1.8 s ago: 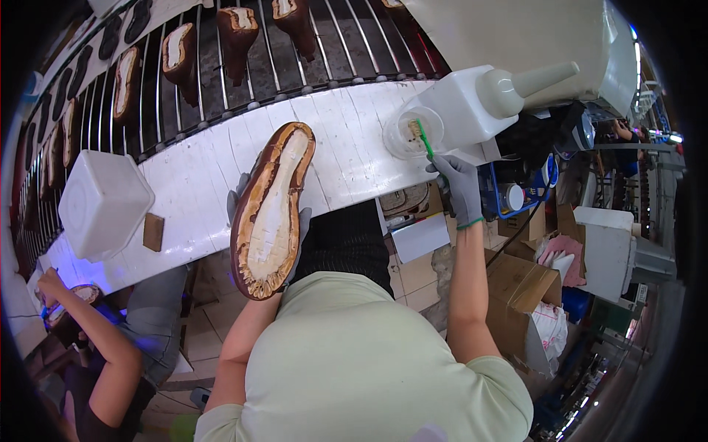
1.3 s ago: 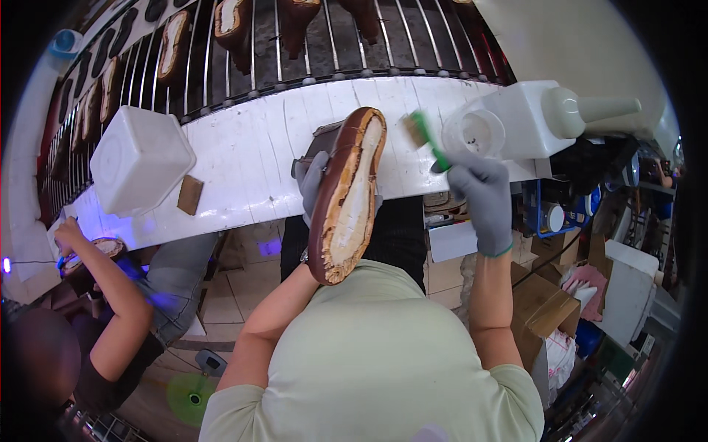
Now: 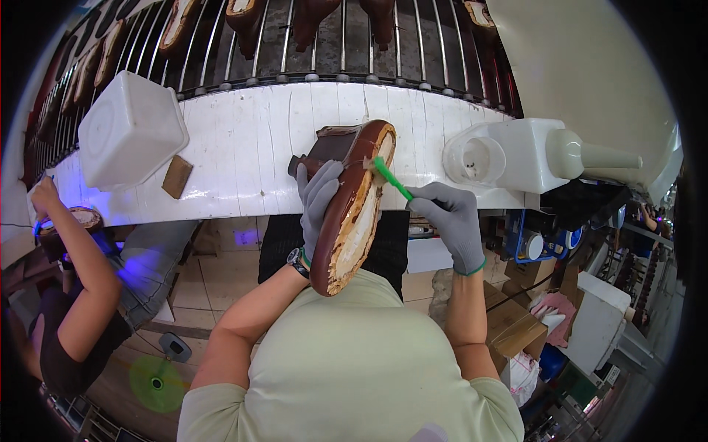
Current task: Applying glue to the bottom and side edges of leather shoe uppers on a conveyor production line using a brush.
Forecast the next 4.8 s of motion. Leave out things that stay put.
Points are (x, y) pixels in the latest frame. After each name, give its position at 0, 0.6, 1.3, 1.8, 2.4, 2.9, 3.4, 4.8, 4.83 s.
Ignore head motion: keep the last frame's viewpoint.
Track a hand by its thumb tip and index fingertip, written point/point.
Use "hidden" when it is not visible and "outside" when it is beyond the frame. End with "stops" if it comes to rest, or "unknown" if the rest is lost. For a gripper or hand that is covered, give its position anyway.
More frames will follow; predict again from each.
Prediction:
green glue brush: (395, 181) (386, 198) (375, 264) (380, 241) (427, 163) (404, 181) (493, 172) (437, 212) (437, 209)
brown leather boot upper: (351, 206) (350, 203) (351, 203) (355, 207) (361, 175) (369, 158) (328, 124) (387, 176) (388, 178)
left hand: (371, 204)/(336, 182) (369, 203)/(338, 173) (372, 200)/(353, 164) (381, 221)/(369, 166) (361, 232)/(376, 156) (347, 206)/(382, 153) (319, 161)/(324, 118) (365, 120)/(385, 124) (369, 121)/(386, 123)
right hand: (414, 197)/(409, 190) (407, 223)/(402, 207) (404, 261)/(399, 244) (412, 256)/(406, 232) (457, 193)/(458, 164) (459, 176)/(453, 156) (500, 191)/(503, 183) (463, 234)/(463, 207) (463, 231)/(463, 203)

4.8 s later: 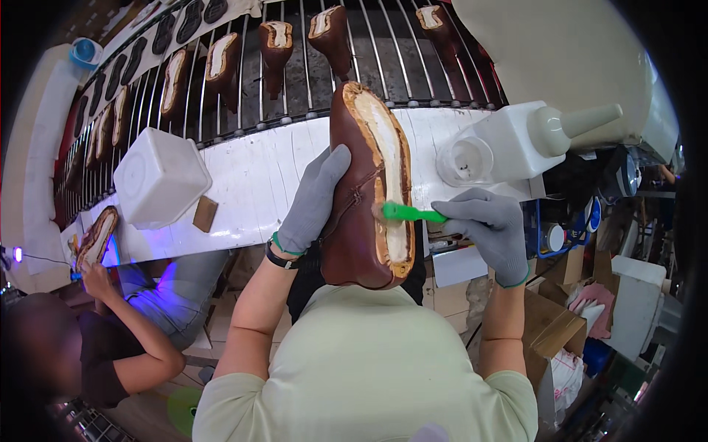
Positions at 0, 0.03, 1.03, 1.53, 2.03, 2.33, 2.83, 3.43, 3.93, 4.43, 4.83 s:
green glue brush: (416, 213) (416, 211) (416, 126) (403, 226) (400, 237) (404, 246) (394, 243) (401, 250) (388, 220) (398, 234) (404, 245)
brown leather boot upper: (370, 190) (370, 191) (372, 207) (356, 198) (353, 194) (356, 204) (362, 252) (358, 266) (364, 243) (365, 247) (370, 259)
left hand: (338, 146)/(363, 146) (340, 147)/(364, 145) (376, 205)/(366, 159) (339, 169)/(350, 151) (331, 154)/(348, 147) (342, 150)/(364, 159) (377, 216)/(394, 201) (401, 275)/(413, 257) (374, 217)/(391, 203) (378, 203)/(392, 194) (406, 249)/(416, 223)
right hand: (445, 229)/(437, 203) (445, 227)/(438, 200) (455, 152)/(444, 131) (441, 227)/(426, 210) (438, 232)/(423, 213) (439, 239)/(424, 223) (424, 235)/(408, 214) (429, 230)/(409, 217) (429, 223)/(412, 201) (433, 233)/(419, 212) (437, 238)/(419, 215)

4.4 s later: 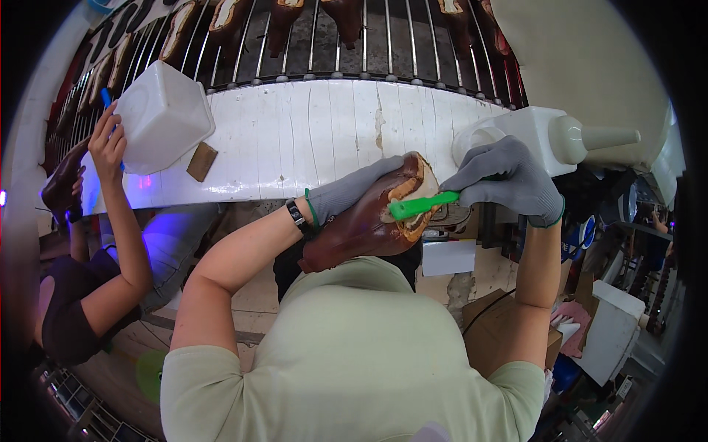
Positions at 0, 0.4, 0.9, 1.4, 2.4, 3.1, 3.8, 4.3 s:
green glue brush: (425, 203) (430, 216) (455, 179) (441, 202) (425, 216) (427, 208) (428, 139) (433, 143)
brown leather boot upper: (374, 217) (380, 229) (376, 220) (359, 158) (368, 160) (374, 167) (385, 157) (388, 162)
left hand: (397, 172)/(410, 167) (422, 224)/(432, 200) (407, 228)/(423, 220) (343, 102)/(364, 114) (362, 112)/(370, 116) (370, 116)/(379, 125) (379, 129)/(384, 115) (378, 138)/(386, 123)
right hand: (462, 207)/(450, 184) (465, 213)/(451, 187) (489, 174)/(478, 160) (472, 210)/(465, 184) (462, 215)/(452, 195) (464, 213)/(454, 194) (460, 163)/(455, 144) (465, 154)/(461, 136)

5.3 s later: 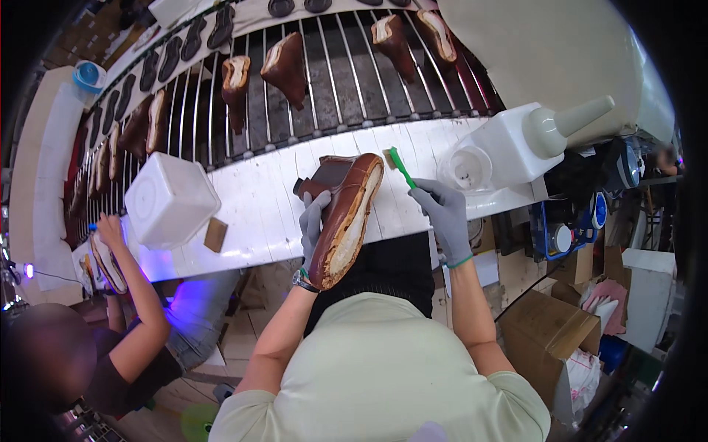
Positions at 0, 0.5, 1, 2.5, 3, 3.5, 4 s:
green glue brush: (404, 171) (383, 196) (374, 225) (431, 194) (428, 197) (417, 191) (437, 36)
brown leather boot upper: (344, 217) (345, 222) (347, 218) (363, 184) (355, 165) (317, 51) (321, 53)
brown leather boot upper: (436, 38) (436, 38) (436, 38) (436, 38) (436, 38) (436, 38) (422, 29)
left hand: (342, 220)/(319, 194) (359, 228)/(337, 208) (362, 228)/(340, 204) (371, 203)/(343, 157) (358, 216)/(333, 154) (325, 84)/(297, 76) (361, 173)/(343, 144)
right hand: (415, 190)/(411, 186) (398, 216)/(395, 212) (391, 251)/(388, 238) (427, 199)/(421, 210) (427, 203)/(421, 218) (420, 199)/(408, 202) (423, 54)/(439, 58)

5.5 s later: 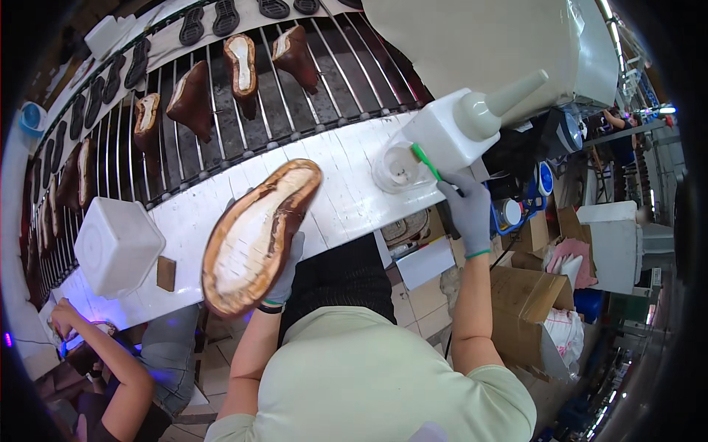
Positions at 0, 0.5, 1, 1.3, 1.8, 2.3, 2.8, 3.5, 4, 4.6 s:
green glue brush: (428, 165) (412, 155) hidden hidden hidden (433, 161) (437, 157) (421, 175) (422, 178) (415, 181)
brown leather boot upper: (260, 236) (276, 246) (274, 248) (276, 246) (272, 245) (271, 244) (262, 241) (213, 231) (213, 224) (210, 223)
left hand: (298, 237)/(273, 211) (290, 247)/(266, 225) (256, 253)/(256, 230) (259, 249)/(259, 229) (295, 247)/(263, 223) (292, 247)/(261, 226) (288, 244)/(261, 228) (195, 227)/(178, 214) (190, 222)/(173, 219) (187, 223)/(172, 223)
right hand: (442, 185)/(444, 172) (431, 172)/(434, 172) (404, 168)/(408, 158) (403, 172)/(405, 168) (422, 165)/(424, 164) (443, 149)/(447, 144) (451, 150)/(446, 147) (438, 164)/(437, 164) (442, 177)/(433, 172) (434, 187)/(437, 186)

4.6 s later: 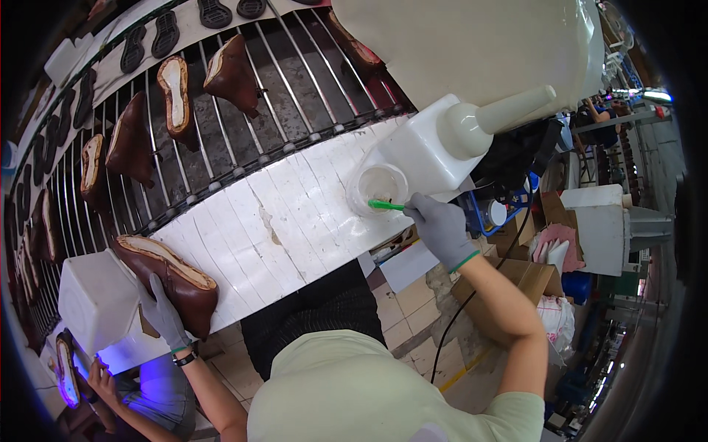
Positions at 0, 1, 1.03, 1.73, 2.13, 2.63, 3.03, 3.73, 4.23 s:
green glue brush: (388, 206) (393, 202) (392, 202) (388, 207) (383, 206) (390, 202) (387, 198) (385, 211) (398, 190)
right hand: (410, 211)/(414, 210) (422, 201)/(418, 197) (419, 199)/(414, 196) (409, 206)/(411, 208) (398, 219)/(403, 221) (412, 218)/(413, 211) (410, 196)/(411, 199) (391, 211)/(383, 220) (413, 206)/(414, 208)

